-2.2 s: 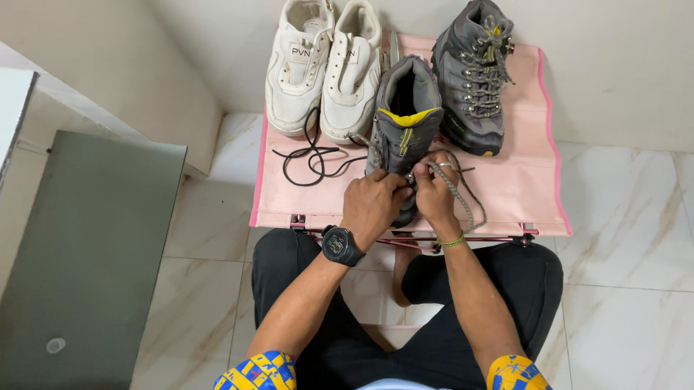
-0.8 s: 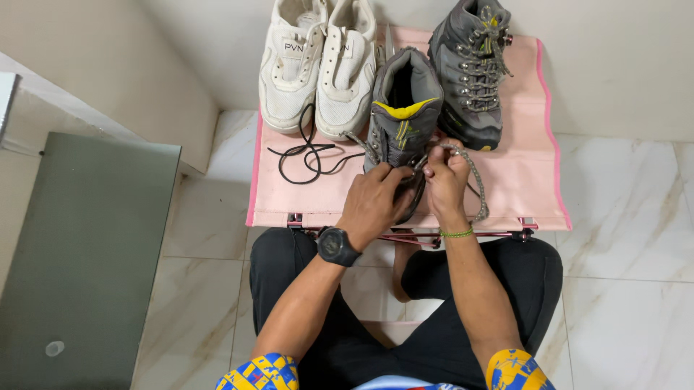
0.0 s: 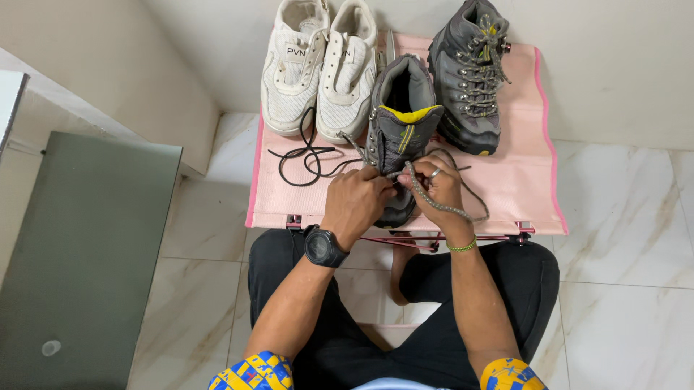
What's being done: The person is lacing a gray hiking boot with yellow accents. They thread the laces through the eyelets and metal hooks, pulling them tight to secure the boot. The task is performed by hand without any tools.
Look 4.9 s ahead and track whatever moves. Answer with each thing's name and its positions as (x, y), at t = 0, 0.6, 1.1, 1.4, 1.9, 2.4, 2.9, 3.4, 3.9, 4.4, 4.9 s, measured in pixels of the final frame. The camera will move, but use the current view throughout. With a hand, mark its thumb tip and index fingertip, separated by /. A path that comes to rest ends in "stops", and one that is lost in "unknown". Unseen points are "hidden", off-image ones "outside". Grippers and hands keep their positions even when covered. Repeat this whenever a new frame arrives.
gray speckled bootlace: (432, 202) (431, 201) (426, 206) (434, 207) (448, 194) (485, 154) stops
black shoelace: (307, 161) (307, 161) (307, 161) (307, 161) (307, 161) (307, 161) (307, 161) (323, 155) (321, 159) (317, 161) (309, 162)
left hand: (392, 187)/(388, 186) (377, 179)/(380, 173) (382, 184)/(376, 168) (374, 165)/(364, 149) (373, 171)/(362, 161) (375, 163)/(368, 158) (423, 199)/(428, 188) (307, 141)/(319, 128) (364, 152)/(372, 145) (390, 177)/(359, 154) (383, 163)/(374, 169)
right hand: (397, 173)/(404, 168) (400, 184)/(399, 177) (402, 169)/(411, 167) (412, 156)/(420, 160) (417, 158)/(421, 166) (415, 167)/(421, 152) (419, 190)/(421, 161) (367, 213)/(362, 209) (395, 191)/(401, 194) (419, 171)/(422, 158) (405, 165)/(409, 170)

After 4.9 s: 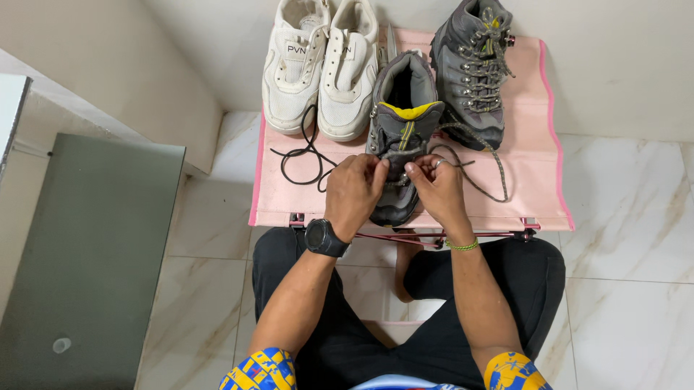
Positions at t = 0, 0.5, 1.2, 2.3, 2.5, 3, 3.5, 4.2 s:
left hand: (386, 161)/(377, 166) (378, 184)/(375, 178) (371, 177)/(369, 170) (388, 178)/(375, 173) (387, 181)/(375, 174) (384, 183)/(375, 176) (384, 167)/(375, 172) (377, 196)/(381, 180)
right hand: (409, 163)/(413, 168) (414, 166)/(424, 167) (382, 192)/(394, 197) (419, 160)/(420, 166) (429, 154)/(426, 159) (436, 149)/(432, 154) (417, 162)/(420, 168) (413, 190)/(421, 176)

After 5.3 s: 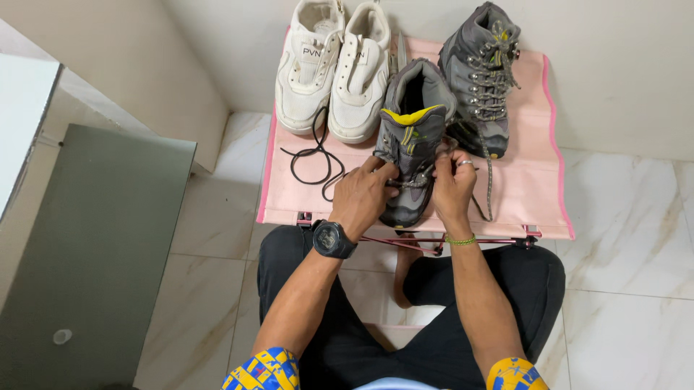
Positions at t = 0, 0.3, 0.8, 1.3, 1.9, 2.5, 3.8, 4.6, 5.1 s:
left hand: (395, 194)/(393, 178) (387, 185)/(375, 175) (404, 197)/(397, 190) (397, 189)/(402, 183) (401, 186)/(400, 184) (399, 188)/(382, 174) (378, 166)/(377, 164) (390, 172)/(383, 172) (384, 176)/(382, 171)
right hand: (444, 157)/(440, 163) (407, 192)/(416, 178) (409, 177)/(416, 173) (411, 179)/(417, 176) (418, 177)/(421, 168) (427, 162)/(434, 168) (399, 188)/(405, 180) (393, 189)/(401, 188) (386, 194)/(397, 190)

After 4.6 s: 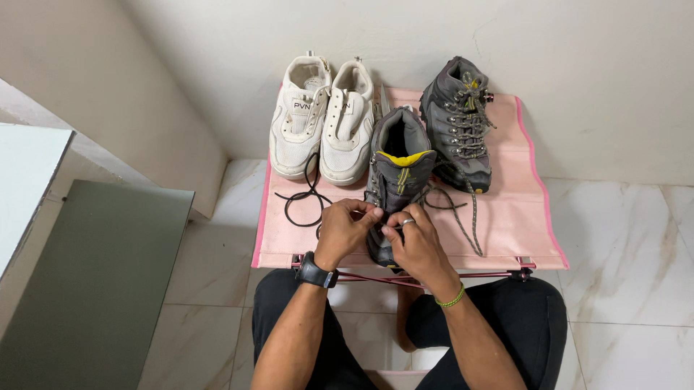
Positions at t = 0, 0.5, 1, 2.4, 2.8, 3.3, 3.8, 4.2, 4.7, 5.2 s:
black shoelace: (309, 202) (309, 202) (309, 202) (309, 202) (309, 202) (309, 202) (309, 202) (311, 201) (324, 203) (325, 204)
left hand: (379, 212)/(373, 212) (374, 216)/(373, 211) (369, 207)/(367, 203) (387, 225)/(379, 218) (386, 233)/(375, 218) (384, 230)/(386, 227) (373, 214)/(371, 214) (383, 209)/(372, 203) (411, 236)/(402, 251) (404, 246)/(393, 259)
right hand: (383, 228)/(392, 227) (378, 233)/(388, 229) (375, 240)/(386, 232) (404, 207)/(412, 206) (424, 197)/(424, 200) (407, 208)/(414, 209) (424, 202)/(424, 202) (405, 219)/(415, 209) (396, 236)/(394, 207) (394, 246)/(391, 233)

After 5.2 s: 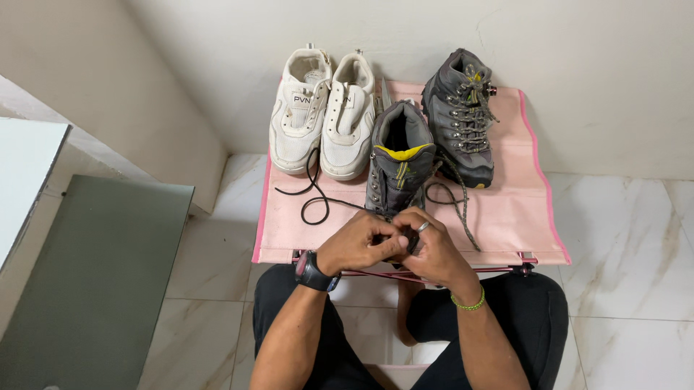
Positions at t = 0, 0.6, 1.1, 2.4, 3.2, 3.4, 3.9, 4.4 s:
black shoelace: (325, 199) (366, 206) (378, 204) (363, 190) (355, 190) (346, 197) (322, 201) (316, 199)
left hand: (404, 241)/(393, 255) (331, 171)/(328, 157) (384, 203)/(391, 200) (354, 193)/(355, 191) (330, 182)/(338, 177) (327, 177)/(308, 154) (377, 220)/(369, 211) (371, 211)/(369, 205)
right hand: (395, 242)/(392, 229) (470, 202)/(465, 211) (423, 217)/(419, 214) (412, 216)/(414, 193) (407, 231)/(409, 208) (443, 203)/(441, 194) (412, 205)/(418, 202) (386, 219)/(393, 216)

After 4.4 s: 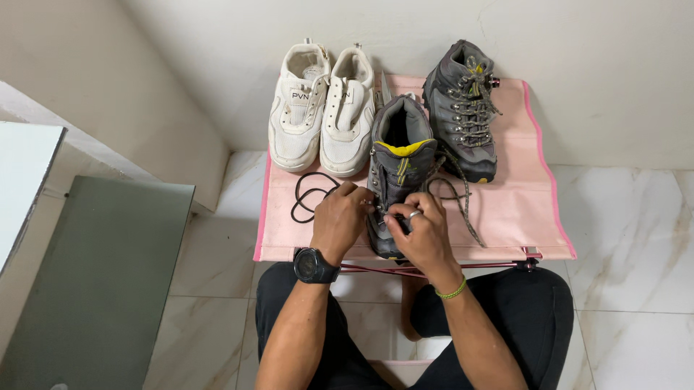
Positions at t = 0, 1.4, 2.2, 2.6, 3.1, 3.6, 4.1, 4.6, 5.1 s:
gray hiking boot with open yellow-lined tongue: (400, 171) (402, 173) (412, 173) stops
gray speckled bootlace: (466, 187) (467, 189) (462, 196) (438, 208) (449, 196) (443, 213) (449, 194) stops
black shoelace: (317, 196) (315, 194) (321, 196) (329, 195) (335, 193) (363, 206) (363, 202) (361, 198) (373, 200)
left hand: (371, 207)/(370, 202) (368, 206)/(361, 194) (382, 191)/(371, 192) (375, 191)/(369, 202) (381, 206)/(388, 220) (359, 198)/(356, 220) (406, 220)/(422, 213) (418, 237)/(420, 198) (418, 232)/(412, 194)
right hand: (387, 216)/(394, 212) (378, 211)/(382, 213) (395, 221)/(389, 218) (372, 234)/(367, 220) (444, 201)/(460, 208) (453, 223)/(448, 235) (418, 220)/(418, 216) (426, 240)/(426, 239) (427, 227)/(426, 219)

